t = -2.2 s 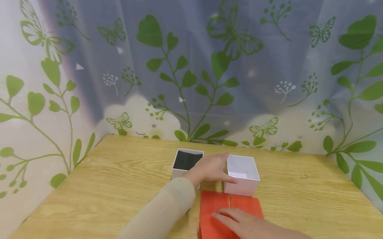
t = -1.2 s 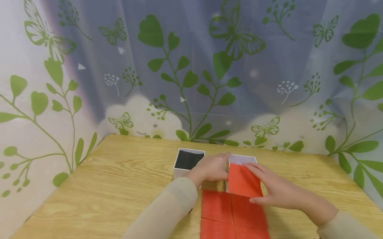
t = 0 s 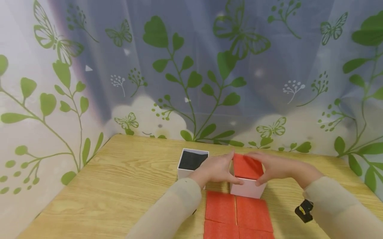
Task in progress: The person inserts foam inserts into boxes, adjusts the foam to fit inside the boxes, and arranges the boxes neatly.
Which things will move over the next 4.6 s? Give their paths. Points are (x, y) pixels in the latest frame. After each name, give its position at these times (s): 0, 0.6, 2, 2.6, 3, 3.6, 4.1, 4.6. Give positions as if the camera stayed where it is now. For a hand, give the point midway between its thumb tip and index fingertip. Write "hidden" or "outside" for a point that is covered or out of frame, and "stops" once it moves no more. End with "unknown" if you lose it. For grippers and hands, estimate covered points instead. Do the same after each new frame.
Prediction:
right hand: (247, 166) (233, 161) (235, 175) (235, 175) (236, 174) (237, 175) (232, 172) (249, 179)

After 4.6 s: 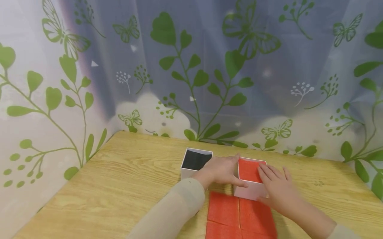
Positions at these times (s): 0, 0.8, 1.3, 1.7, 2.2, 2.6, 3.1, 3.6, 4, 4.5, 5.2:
right hand: (254, 181) (263, 189) (261, 187) (261, 178) (259, 178) (261, 184) (252, 182) (244, 182) (248, 183) (238, 173) (239, 173)

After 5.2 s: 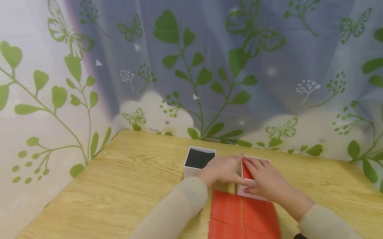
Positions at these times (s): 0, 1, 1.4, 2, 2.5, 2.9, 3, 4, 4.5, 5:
right hand: (242, 172) (241, 177) (240, 179) (241, 181) (242, 183) (243, 185) (243, 186) (225, 212) (218, 208) (219, 204)

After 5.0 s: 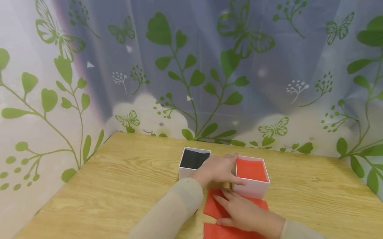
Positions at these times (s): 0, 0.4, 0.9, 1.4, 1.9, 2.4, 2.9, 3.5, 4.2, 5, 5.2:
red foam square: (220, 205) (219, 207) (217, 218) (223, 219) (236, 215) (247, 210) (253, 202) (258, 189) (255, 179) (251, 175) (252, 173)
right hand: (214, 204) (213, 202) (212, 211) (218, 211) (228, 209) (238, 204) (244, 197) (251, 187) (250, 184) (249, 181) (249, 179)

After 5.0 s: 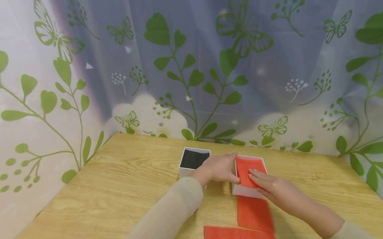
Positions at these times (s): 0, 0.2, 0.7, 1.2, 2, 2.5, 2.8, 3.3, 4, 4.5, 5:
right hand: (249, 180) (249, 178) (248, 176) (249, 175) (244, 173) (247, 175) (247, 176) (263, 177) (260, 179) (243, 180) (245, 176)

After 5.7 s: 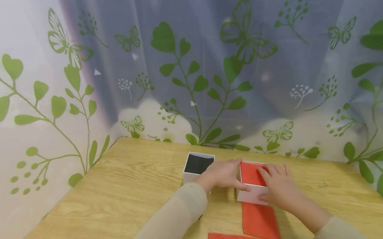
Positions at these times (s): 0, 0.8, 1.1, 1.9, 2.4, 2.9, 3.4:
right hand: (255, 181) (263, 187) (246, 186) (254, 190) (256, 193) (254, 194) (256, 206)

